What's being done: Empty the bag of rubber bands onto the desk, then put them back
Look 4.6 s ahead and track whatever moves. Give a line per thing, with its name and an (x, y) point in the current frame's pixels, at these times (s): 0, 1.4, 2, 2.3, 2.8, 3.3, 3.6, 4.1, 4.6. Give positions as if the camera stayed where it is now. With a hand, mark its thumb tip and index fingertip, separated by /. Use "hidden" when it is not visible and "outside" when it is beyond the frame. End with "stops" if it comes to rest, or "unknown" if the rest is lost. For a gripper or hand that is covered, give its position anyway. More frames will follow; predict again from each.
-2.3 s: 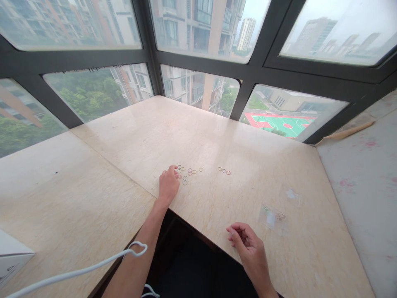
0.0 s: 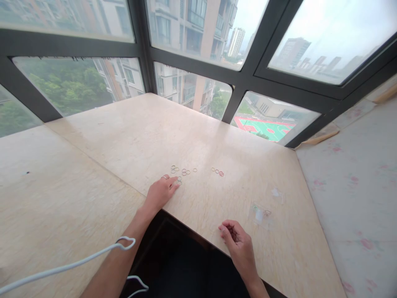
green rubber band: (178, 183) (171, 177) (169, 175) (172, 176) (174, 181) (175, 179) (178, 179) (174, 180) (175, 184)
left hand: (177, 184)/(178, 179) (170, 173)/(169, 178) (168, 171)/(166, 176) (168, 173)/(166, 176) (175, 178)/(173, 181) (176, 177)/(176, 182) (177, 179)/(177, 181) (175, 178)/(172, 182) (178, 181)/(174, 184)
right hand: (222, 227)/(221, 227) (201, 201)/(200, 201) (181, 181)/(182, 181) (182, 182)/(181, 183) (176, 181)/(177, 182) (176, 181)/(176, 183) (176, 180)/(177, 182) (178, 180)/(177, 176) (176, 184)/(176, 186)

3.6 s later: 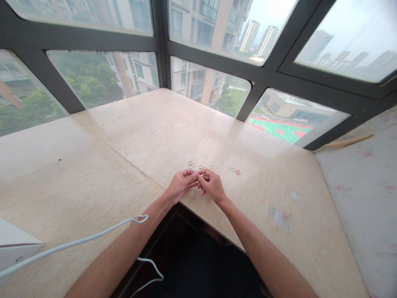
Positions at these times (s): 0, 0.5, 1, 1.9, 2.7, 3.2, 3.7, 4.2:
green rubber band: (197, 174) (195, 175) (195, 179) (199, 177) (195, 176) (183, 168) (182, 168) (190, 170)
green rubber band: (197, 174) (195, 175) (195, 179) (199, 177) (195, 176) (183, 168) (182, 168) (190, 170)
left hand: (198, 174)/(196, 176) (197, 173)/(192, 177) (199, 176)/(194, 179) (201, 176)/(197, 178) (197, 177)/(197, 179) (185, 166)/(184, 170) (185, 166)/(183, 168) (192, 171)/(190, 171)
right hand: (197, 175)/(196, 177) (199, 175)/(196, 171) (197, 179)/(195, 181) (200, 180)/(202, 180) (195, 177)/(197, 178) (191, 169)/(191, 171) stops

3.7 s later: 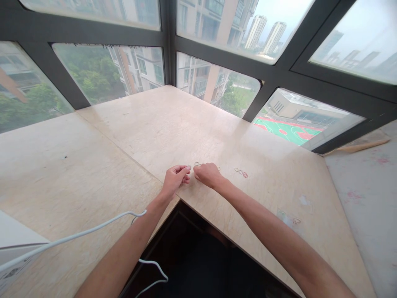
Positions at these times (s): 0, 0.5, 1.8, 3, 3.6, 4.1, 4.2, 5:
green rubber band: (190, 169) (198, 171) (192, 168) (195, 169) (219, 184) (240, 200) (244, 204) (272, 234)
green rubber band: (190, 169) (198, 172) (192, 168) (195, 169) (222, 185) (248, 202) (253, 207) (287, 239)
green rubber band: (195, 169) (200, 171) (192, 168) (194, 169) (226, 186) (260, 206) (267, 211) (310, 247)
green rubber band: (197, 163) (197, 163) (197, 163) (201, 166) (222, 185) (248, 202) (254, 207) (288, 240)
left hand: (193, 167)/(190, 169) (200, 173)/(198, 172) (193, 167)/(191, 168) (196, 169)/(194, 170) (222, 188)/(221, 187) (244, 204)/(248, 203) (248, 209)/(252, 207) (285, 239)/(285, 244)
right hand: (197, 172)/(198, 174) (200, 172)/(199, 174) (197, 165)/(200, 169) (203, 166)/(203, 168) (224, 189)/(222, 189) (253, 211)/(246, 204) (259, 217)/(252, 210) (293, 244)/(288, 242)

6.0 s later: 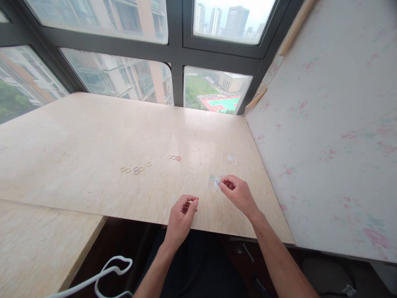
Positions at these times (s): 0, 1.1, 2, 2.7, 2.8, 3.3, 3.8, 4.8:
purple rubber band: (136, 172) (136, 172) (136, 172) (135, 174) (134, 172) (135, 172) (135, 171) (145, 180)
purple rubber band: (136, 169) (136, 169) (136, 169) (136, 169) (136, 169) (136, 169) (135, 171) (145, 180)
left hand: (197, 201)/(197, 202) (190, 201)/(191, 201) (134, 173)/(136, 170) (133, 174)/(137, 176) (131, 172)/(135, 174) (134, 171)/(137, 172) (134, 170)/(137, 173) (148, 178)/(149, 185)
right hand: (220, 184)/(221, 187) (220, 189)/(217, 189) (204, 208)/(202, 210) (203, 208)/(202, 211) (203, 208)/(202, 211) (203, 208)/(202, 210) (203, 208)/(202, 210) (175, 159)/(175, 161)

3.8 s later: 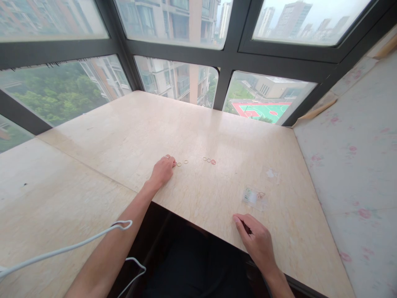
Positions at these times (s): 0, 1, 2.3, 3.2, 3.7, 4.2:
purple rubber band: (174, 164) (184, 175) (199, 175) (209, 182) (212, 190) (221, 199)
purple rubber band: (174, 164) (185, 175) (200, 175) (209, 183) (212, 191) (221, 199)
purple rubber band: (209, 160) (209, 160) (201, 176) (209, 183) (212, 191) (220, 200)
left hand: (173, 163)/(175, 166) (188, 175)/(187, 181) (200, 173)/(200, 179) (209, 183)/(208, 183) (212, 189)/(212, 191) (216, 198)/(219, 201)
right hand: (237, 220)/(234, 221) (211, 161)/(210, 163) (201, 177)/(200, 179) (211, 186)/(207, 183) (220, 193)/(218, 191) (222, 203)/(218, 199)

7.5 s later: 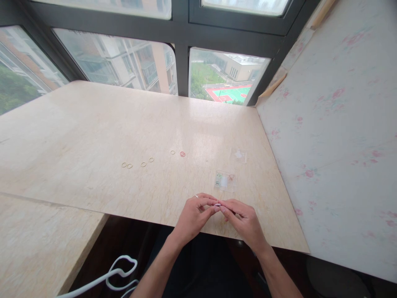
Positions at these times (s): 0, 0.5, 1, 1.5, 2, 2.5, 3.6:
purple rubber band: (218, 205) (220, 204) (222, 200) (223, 199) (224, 199) (234, 186) (225, 175)
purple rubber band: (218, 205) (220, 204) (222, 200) (223, 199) (224, 199) (234, 186) (225, 175)
purple rubber band: (218, 205) (220, 204) (222, 200) (223, 199) (224, 199) (234, 186) (225, 175)
left hand: (220, 206)/(223, 206) (222, 205)/(224, 201) (223, 200)/(225, 199) (223, 200)/(229, 197) (220, 198)/(223, 199) (211, 200)/(215, 201) (212, 201)/(216, 202)
right hand: (222, 208)/(216, 203) (225, 207)/(219, 202) (227, 203)/(222, 201) (228, 203)/(222, 198) (229, 202)/(226, 201) (237, 186)/(235, 186) (228, 175)/(226, 177)

